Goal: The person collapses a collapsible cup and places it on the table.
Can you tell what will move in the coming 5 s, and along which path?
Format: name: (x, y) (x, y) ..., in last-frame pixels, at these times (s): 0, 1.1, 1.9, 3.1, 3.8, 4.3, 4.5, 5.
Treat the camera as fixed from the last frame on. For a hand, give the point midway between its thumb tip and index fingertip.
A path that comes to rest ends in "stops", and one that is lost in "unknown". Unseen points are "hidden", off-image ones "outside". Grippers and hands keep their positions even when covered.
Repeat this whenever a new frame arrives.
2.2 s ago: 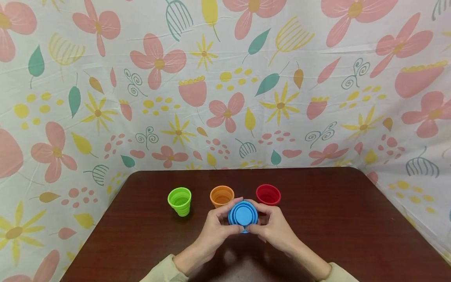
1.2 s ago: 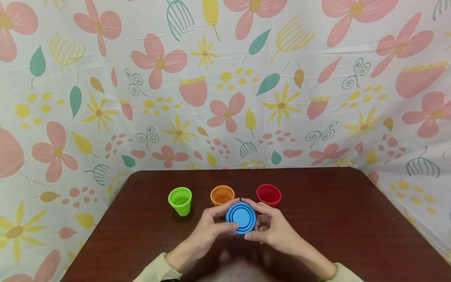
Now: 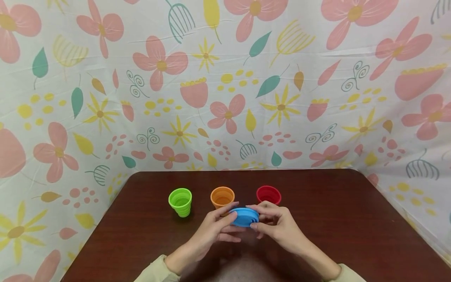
blue collapsible cup: (244, 217) (247, 219) (254, 220) (303, 208) (313, 205) stops
left hand: (246, 208) (251, 218) (258, 218) (296, 218) (310, 220) (314, 220) stops
right hand: (256, 216) (255, 218) (260, 220) (309, 206) (320, 204) stops

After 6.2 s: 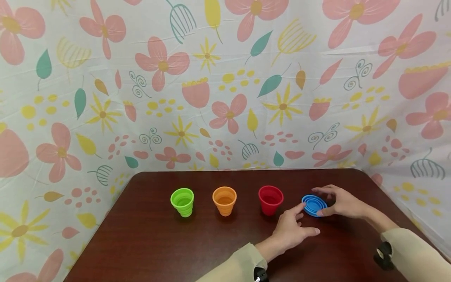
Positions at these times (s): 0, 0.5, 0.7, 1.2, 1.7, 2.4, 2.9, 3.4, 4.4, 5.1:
left hand: (321, 215) (315, 222) (306, 223) (284, 219) (274, 214) (271, 206) (273, 200) (273, 196) (277, 200) (277, 200)
right hand: (321, 201) (316, 203) (311, 207) (302, 211) (298, 210) (294, 204) (290, 200) (287, 198) (287, 201) (286, 201)

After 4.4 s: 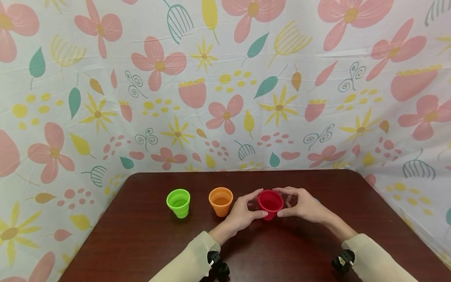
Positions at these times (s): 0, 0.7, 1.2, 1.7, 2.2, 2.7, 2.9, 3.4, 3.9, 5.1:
red collapsible cup: (270, 204) (270, 204) (271, 206) (270, 208) (264, 214) (253, 216) (250, 216) (246, 217) (243, 221) (240, 227)
left hand: (273, 200) (273, 201) (274, 202) (273, 204) (267, 209) (256, 212) (253, 212) (247, 211) (245, 212) (239, 213)
right hand: (283, 201) (282, 202) (283, 202) (283, 204) (277, 210) (266, 212) (263, 212) (259, 212) (256, 212) (253, 215)

